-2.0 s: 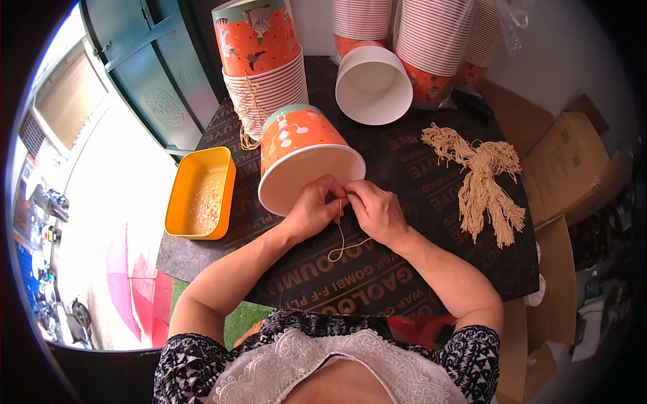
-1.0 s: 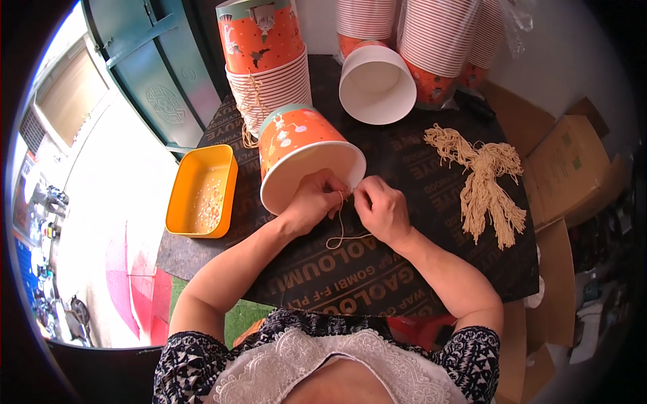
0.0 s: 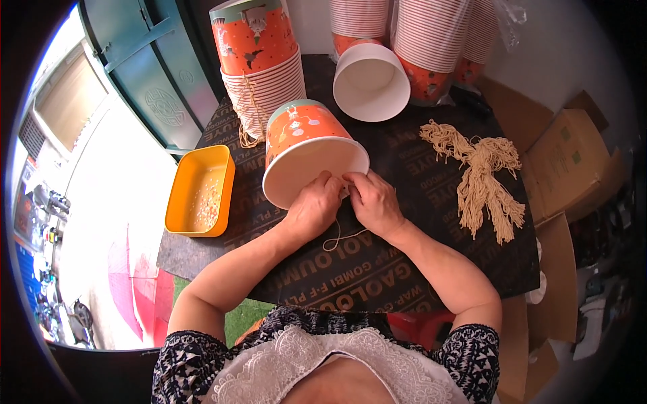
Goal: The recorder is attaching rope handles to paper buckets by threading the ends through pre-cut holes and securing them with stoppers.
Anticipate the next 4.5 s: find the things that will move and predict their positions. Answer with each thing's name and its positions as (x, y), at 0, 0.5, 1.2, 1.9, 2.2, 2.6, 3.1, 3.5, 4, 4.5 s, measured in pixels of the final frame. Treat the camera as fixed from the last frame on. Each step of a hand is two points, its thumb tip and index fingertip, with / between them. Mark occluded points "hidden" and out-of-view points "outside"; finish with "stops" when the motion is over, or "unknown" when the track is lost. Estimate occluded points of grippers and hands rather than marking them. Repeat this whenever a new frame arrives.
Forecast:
single beige rope handle: (335, 240) (335, 241) (336, 241) (341, 229) (341, 224) (341, 221) (343, 217) (343, 218) (352, 188) (347, 188)
left hand: (339, 193)/(340, 185) (340, 191)/(337, 186) (341, 195)/(337, 190) (330, 187)/(330, 184) (327, 186)/(328, 183) (343, 190)/(342, 193) (344, 185)/(342, 185) stops
right hand: (353, 187)/(348, 176) (353, 187)/(346, 173) (353, 189)/(353, 185) (353, 195)/(354, 190) (359, 194)/(350, 183) (360, 192)/(354, 182) (357, 188)/(353, 185) (356, 189)/(360, 191) (359, 185)/(365, 181) (353, 191)/(351, 188)

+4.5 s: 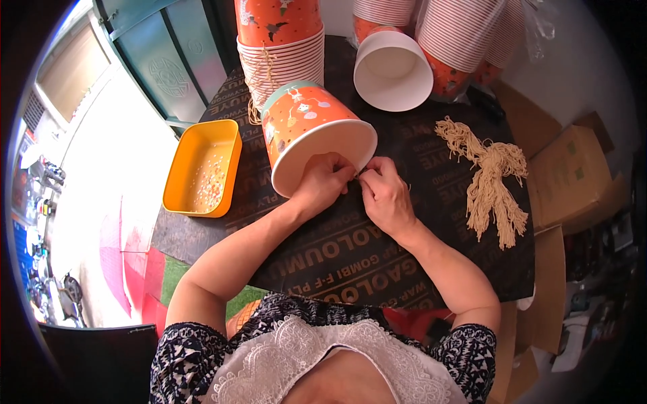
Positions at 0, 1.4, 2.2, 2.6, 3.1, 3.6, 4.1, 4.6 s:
left hand: (355, 168)/(352, 175) (349, 168)/(348, 165) (351, 179)/(350, 164) (354, 176)/(352, 167) (355, 174)/(352, 177) (353, 175)/(353, 175) (343, 172)/(348, 163) (347, 181)/(348, 176)

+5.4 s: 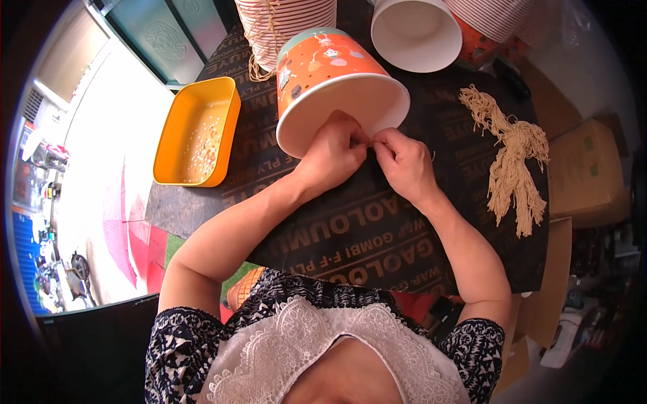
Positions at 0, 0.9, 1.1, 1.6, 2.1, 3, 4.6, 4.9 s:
orange printed paper bucket: (338, 91) (336, 89) (336, 89) (330, 89) (331, 89) (330, 89) (340, 89) (357, 99)
single beige rope handle: (370, 144) (370, 143) (370, 143) (367, 146) (366, 149) (365, 149) (378, 158) (432, 171)
left hand: (361, 142)/(362, 143) (361, 151)/(362, 144) (362, 146)/(360, 141) (356, 146)/(354, 142) (354, 148)/(353, 144) (354, 143)/(352, 140) (363, 144)/(358, 147) (366, 169)/(355, 148)
right hand: (376, 142)/(377, 141) (375, 140)/(377, 141) (375, 140)/(377, 141) (379, 150)/(380, 147) (381, 152)/(382, 151) (380, 152)/(381, 150) (383, 129)/(389, 142) (411, 78)/(420, 82)

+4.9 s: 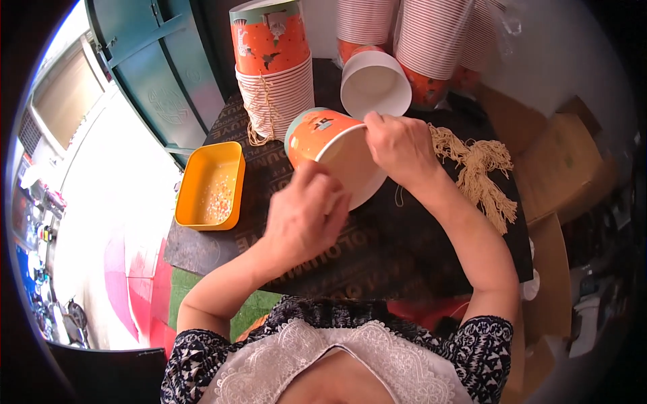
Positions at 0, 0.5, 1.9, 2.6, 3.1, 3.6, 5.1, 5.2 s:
orange printed paper bucket: (336, 154) (319, 157) (379, 171) (379, 171) (380, 165) (339, 184) (316, 190) (316, 190)
single beige rope handle: (398, 196) (336, 133) (401, 201) (410, 198) (427, 193) (418, 144) (338, 209) (338, 209)
left hand: (346, 200)/(336, 185) (275, 169)/(275, 164) (369, 250)/(373, 259) (407, 238)/(399, 238) (393, 211)/(394, 193) (317, 223)/(309, 217) (267, 204)/(266, 192) (269, 205)/(268, 192)
right hand: (371, 130)/(378, 132) (350, 164)/(351, 146) (425, 198)/(413, 222) (410, 231)/(403, 222) (461, 167)/(453, 169) (514, 145)/(506, 139) (365, 241)/(367, 244) (365, 239)/(367, 243)

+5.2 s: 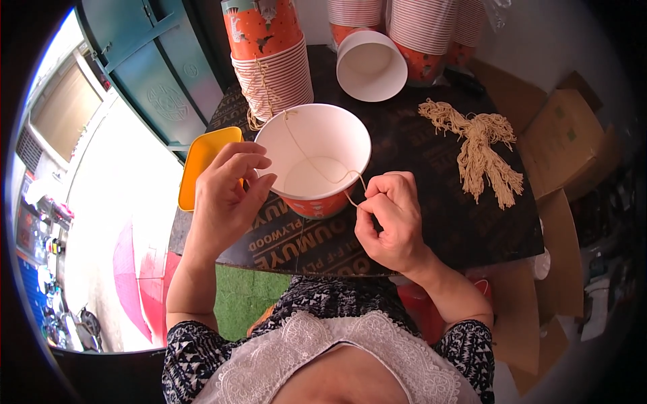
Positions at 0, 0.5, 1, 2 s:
left hand: (268, 179)/(266, 166) (273, 179)/(271, 165) (292, 202)/(292, 190) (343, 214)/(329, 223)
right hand: (368, 210)/(371, 212) (368, 207)/(371, 210) (363, 210)/(365, 211) (352, 215)/(358, 208)

